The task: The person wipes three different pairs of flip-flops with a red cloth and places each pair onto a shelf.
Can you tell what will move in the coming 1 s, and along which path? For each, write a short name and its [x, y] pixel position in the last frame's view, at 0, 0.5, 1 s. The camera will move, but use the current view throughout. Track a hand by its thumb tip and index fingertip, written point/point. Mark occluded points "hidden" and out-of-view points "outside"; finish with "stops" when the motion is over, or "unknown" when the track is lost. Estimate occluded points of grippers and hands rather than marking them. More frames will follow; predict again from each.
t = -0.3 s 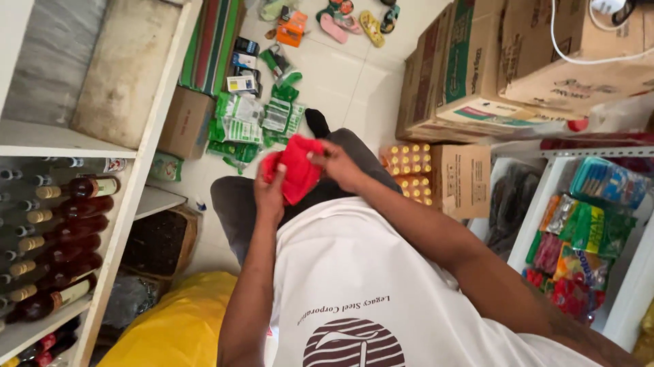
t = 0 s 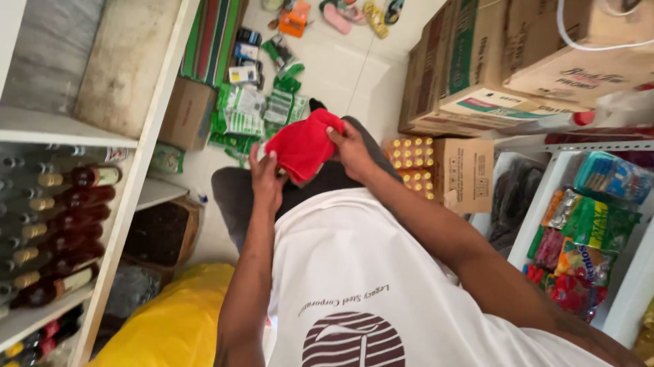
red cloth: [304, 146] [299, 170] [303, 135]
left hand: [272, 155]/[257, 144] [276, 153]/[285, 151] [282, 107]/[298, 121]
right hand: [327, 129]/[323, 124] [306, 152]/[297, 156] [311, 120]/[300, 118]

